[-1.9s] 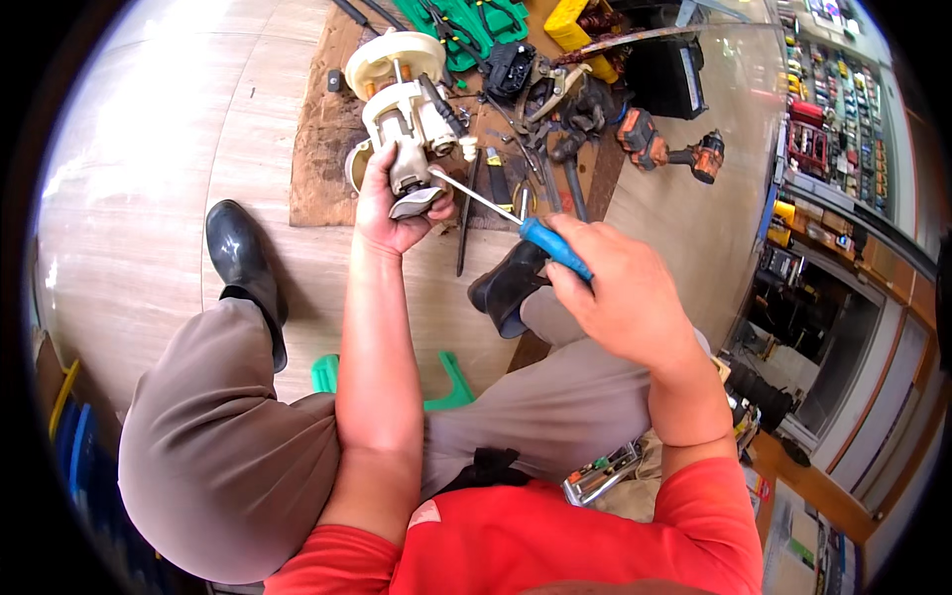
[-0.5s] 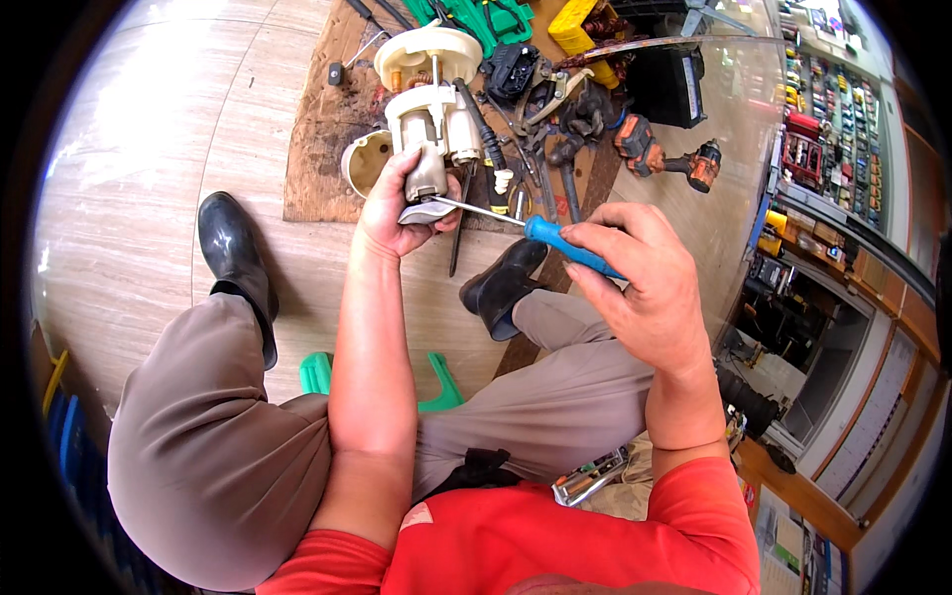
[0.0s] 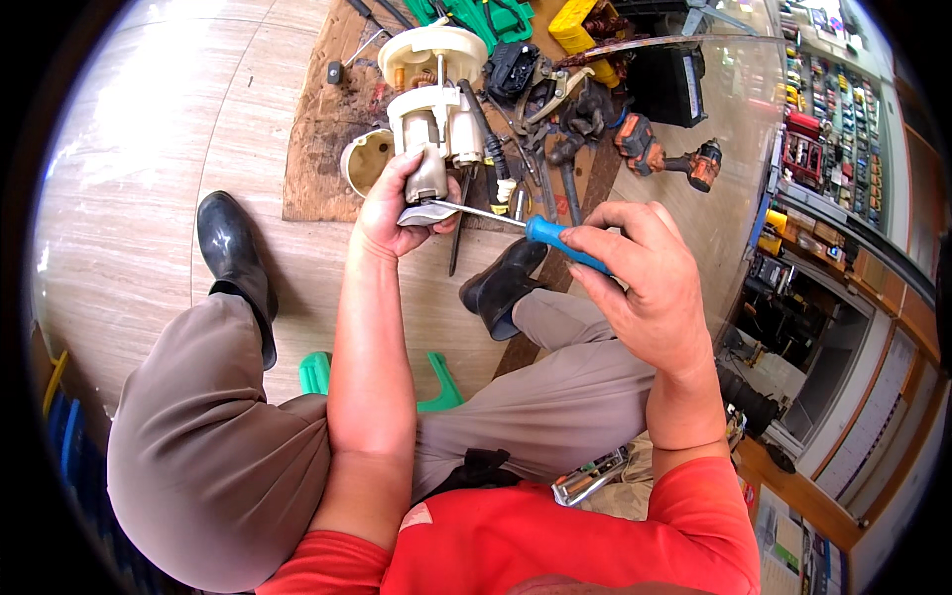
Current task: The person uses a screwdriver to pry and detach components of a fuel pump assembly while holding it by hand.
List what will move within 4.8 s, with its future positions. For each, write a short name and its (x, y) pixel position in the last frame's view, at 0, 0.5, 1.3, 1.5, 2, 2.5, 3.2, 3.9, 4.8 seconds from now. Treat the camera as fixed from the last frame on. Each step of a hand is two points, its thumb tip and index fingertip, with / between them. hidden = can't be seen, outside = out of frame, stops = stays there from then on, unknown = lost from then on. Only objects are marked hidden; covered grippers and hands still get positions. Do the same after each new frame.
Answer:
white fuel pump assembly: (431, 119) (443, 124) (419, 118) (426, 118) (425, 118) (427, 117) (419, 115) (411, 113) (405, 117)
blue-handled screwdriver: (541, 231) (539, 236) (550, 237) (557, 233) (561, 228) (564, 222) (564, 221) hidden (565, 218)
left hand: (409, 145)/(443, 162) (423, 150)/(452, 168) (388, 143)/(445, 163) (395, 145)/(449, 160) (411, 154)/(447, 164) (422, 160)/(448, 167) (431, 157)/(449, 168) (407, 145)/(439, 155) (377, 132)/(443, 160)
right hand: (584, 270)/(576, 236) (586, 271)/(569, 246) (595, 279)/(593, 242) (600, 276)/(602, 237) unknown

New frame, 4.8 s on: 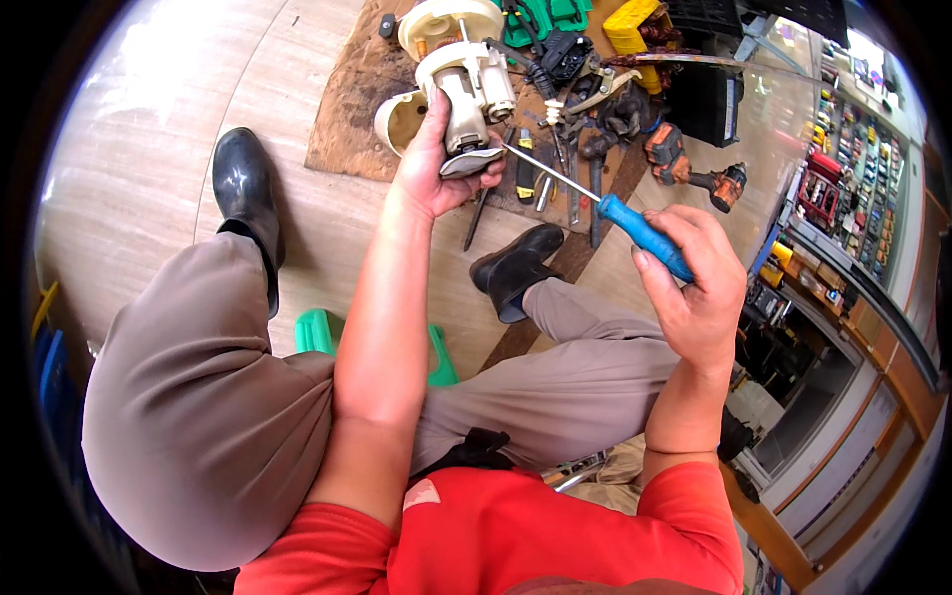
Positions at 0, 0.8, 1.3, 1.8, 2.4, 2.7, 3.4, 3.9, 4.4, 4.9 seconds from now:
white fuel pump assembly: (460, 80) (483, 77) (505, 82) (507, 80) (474, 70) (455, 66) (465, 70) (545, 91) (706, 285) (715, 318)
blue-handled screwdriver: (613, 210) (656, 205) (642, 194) (634, 178) (640, 170) (635, 176) (619, 200) (784, 165) (823, 292) (805, 296)
left hand: (426, 90)/(491, 131) (524, 164)/(512, 124) (526, 171)/(510, 123) (525, 165)/(505, 119) (515, 138)/(493, 106) (481, 110)/(493, 115) (462, 100)/(497, 113) (550, 165)/(555, 141) (643, 292)/(643, 324) (667, 313)/(673, 335)
right hand: (642, 256)/(657, 220) (684, 253)/(706, 225) (667, 248)/(693, 220) (654, 229)/(679, 200) (659, 224)/(689, 195) (657, 229)/(687, 197) (651, 243)/(680, 217) (809, 226)/(784, 195) (794, 282)/(796, 267) (772, 304)/(800, 283)

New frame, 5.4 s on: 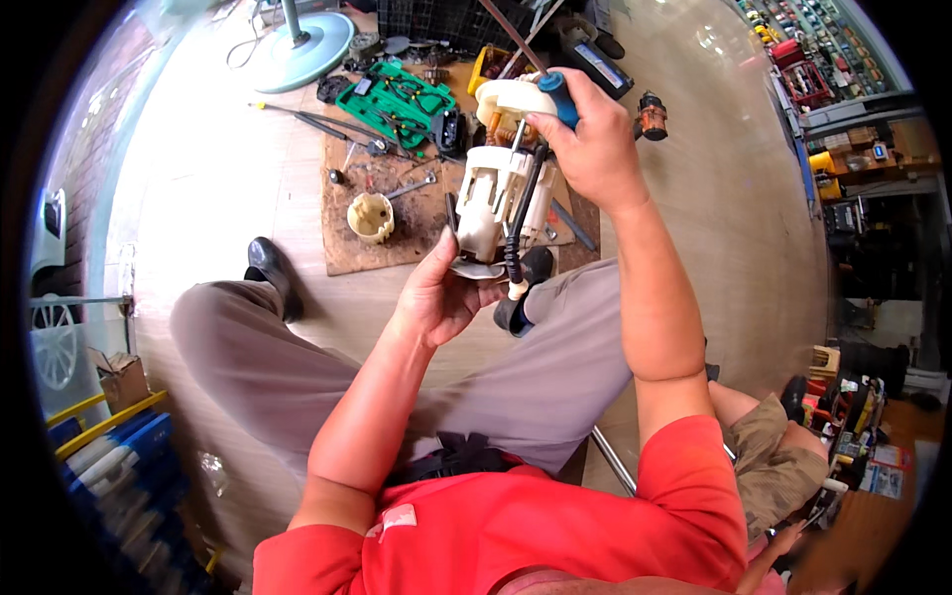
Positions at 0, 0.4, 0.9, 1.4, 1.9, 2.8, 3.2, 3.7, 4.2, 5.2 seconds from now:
white fuel pump assembly: (500, 174) (508, 183) (495, 185) (499, 188) (499, 192) (432, 182) (434, 184) (430, 186) stops
blue-handled screwdriver: (552, 83) (559, 90) (534, 93) (532, 97) (530, 102) (480, 225) (454, 234) (556, 234) (550, 223) (552, 226)
left hand: (438, 227)/(495, 227) (502, 289)/(512, 246) (508, 280)/(512, 241) (503, 277)/(516, 255) (504, 275)/(515, 264) (452, 243)/(449, 239) stops
right hand: (534, 113)/(551, 80) (536, 122)/(549, 98) (513, 124)/(521, 95) (514, 130)/(525, 105) (514, 135)/(525, 107) (478, 236)/(459, 215) (481, 252)/(461, 229) (459, 241)/(466, 239) (463, 238)/(458, 231) (462, 242)/(456, 235)

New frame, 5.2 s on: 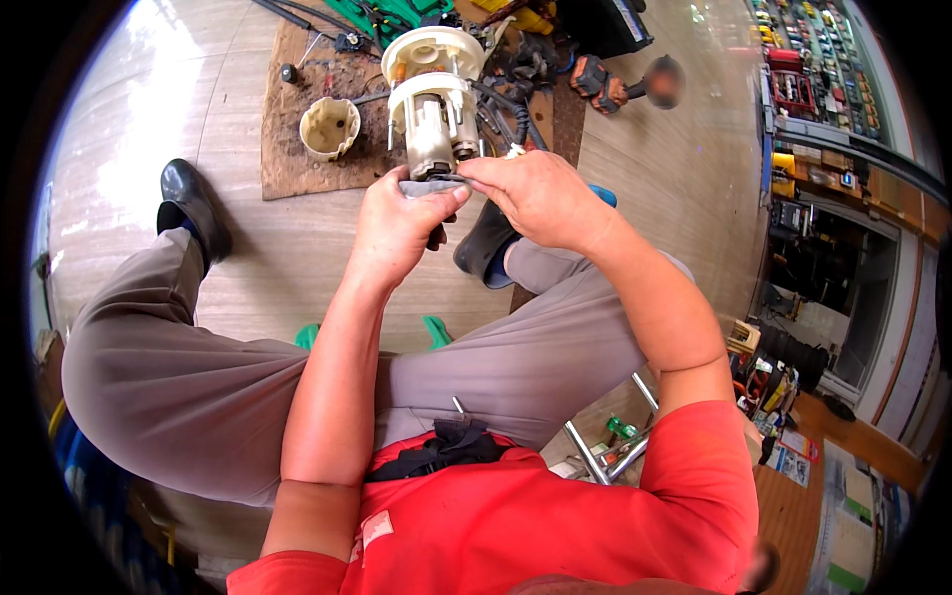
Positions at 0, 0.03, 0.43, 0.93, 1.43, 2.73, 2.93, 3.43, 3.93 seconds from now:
white fuel pump assembly: (433, 104) (432, 105) (432, 104) (437, 108) (437, 92) (424, 87) (419, 86) (430, 93) (436, 93)
blue-handled screwdriver: (601, 195) (600, 195) (601, 195) (598, 196) (602, 197) (608, 233) (604, 243) (625, 227) (626, 208)
right hand: (476, 187)/(466, 176) (475, 187)/(465, 176) (479, 190)/(465, 179) (487, 198)/(470, 187) (479, 188)/(466, 170) (491, 208)/(471, 179) (487, 211)/(470, 178) (489, 188)/(479, 180) (500, 193)/(489, 190)

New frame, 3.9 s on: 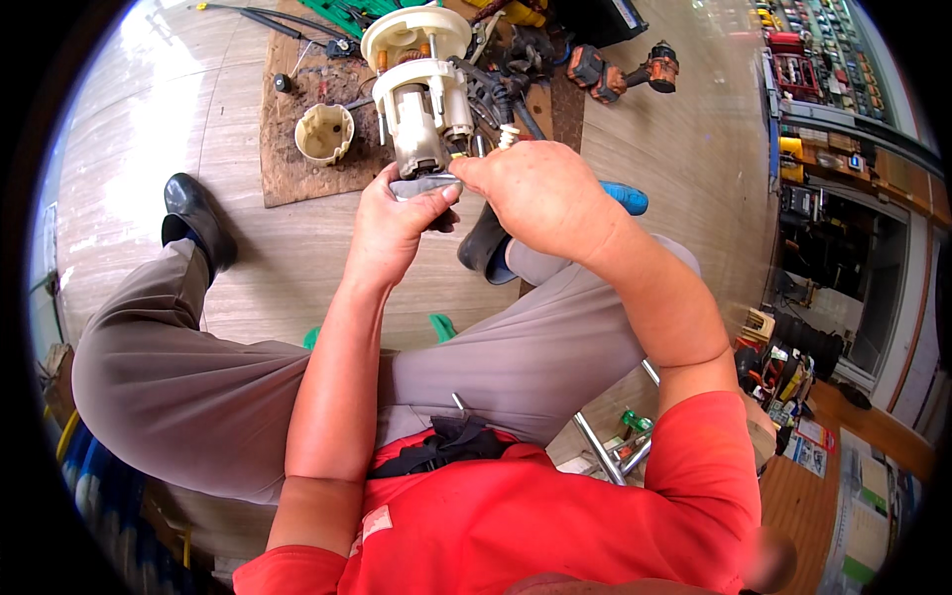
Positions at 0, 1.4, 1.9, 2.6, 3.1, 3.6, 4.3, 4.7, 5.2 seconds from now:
white fuel pump assembly: (421, 92) (407, 89) (391, 91) (417, 95) (416, 95) (392, 98) (408, 95) stops
blue-handled screwdriver: (620, 196) (602, 207) (591, 221) (618, 199) (610, 198) (593, 205) (614, 200) stops
left hand: (457, 188)/(434, 167) (444, 193)/(422, 166) (441, 176)/(425, 164) (452, 184)/(440, 170) (459, 190)/(439, 170) (442, 176)/(427, 159) (441, 182)/(435, 162) (445, 185)/(437, 162) (441, 195)/(434, 161)
right hand: (490, 188)/(479, 186) (470, 196)/(468, 185) (461, 190)/(460, 180) (485, 185)/(469, 173) (486, 191)/(466, 178) (467, 191)/(461, 182) (462, 177)/(463, 175) (466, 178)/(464, 177) (470, 186)/(463, 180)

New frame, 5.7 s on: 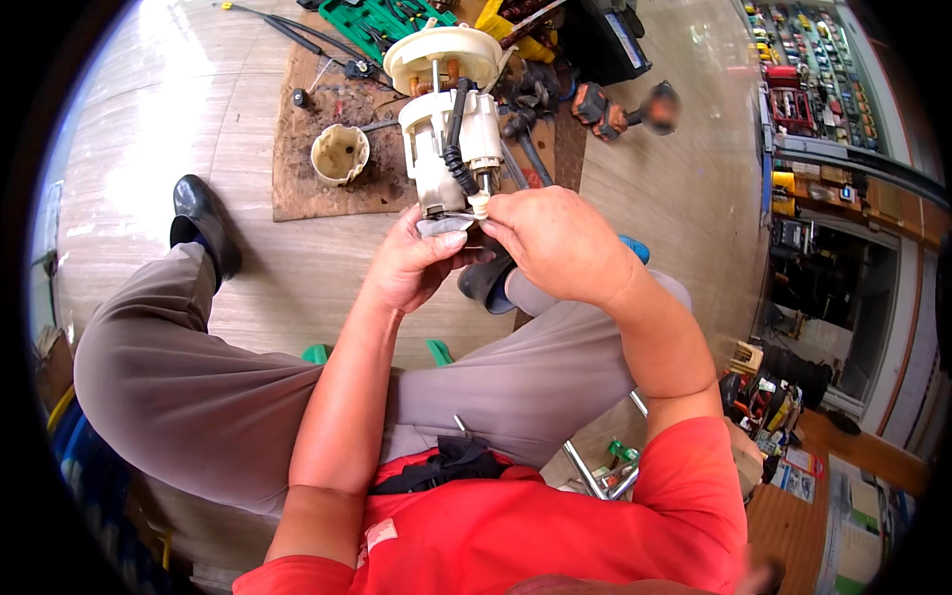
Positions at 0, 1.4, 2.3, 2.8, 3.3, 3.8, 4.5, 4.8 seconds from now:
white fuel pump assembly: (448, 125) (438, 131) (417, 130) (426, 136) (435, 138) (435, 140) (413, 149) (409, 144)
blue-handled screwdriver: (634, 248) (608, 245) (591, 249) (602, 245) (607, 236) (598, 235) (574, 250) (576, 236)
left hand: (460, 236)/(470, 199) (475, 228)/(451, 199) (460, 220)/(439, 194) (459, 220)/(451, 199) (468, 226)/(454, 205) (467, 231)/(442, 206) (456, 228)/(435, 211) (457, 226)/(434, 204)
right hand: (493, 229)/(503, 230) (500, 234)/(487, 221) (482, 229)/(467, 213) (478, 223)/(474, 217) (490, 224)/(486, 223) (491, 232)/(484, 226) (471, 234)/(463, 230) (477, 228)/(464, 222)

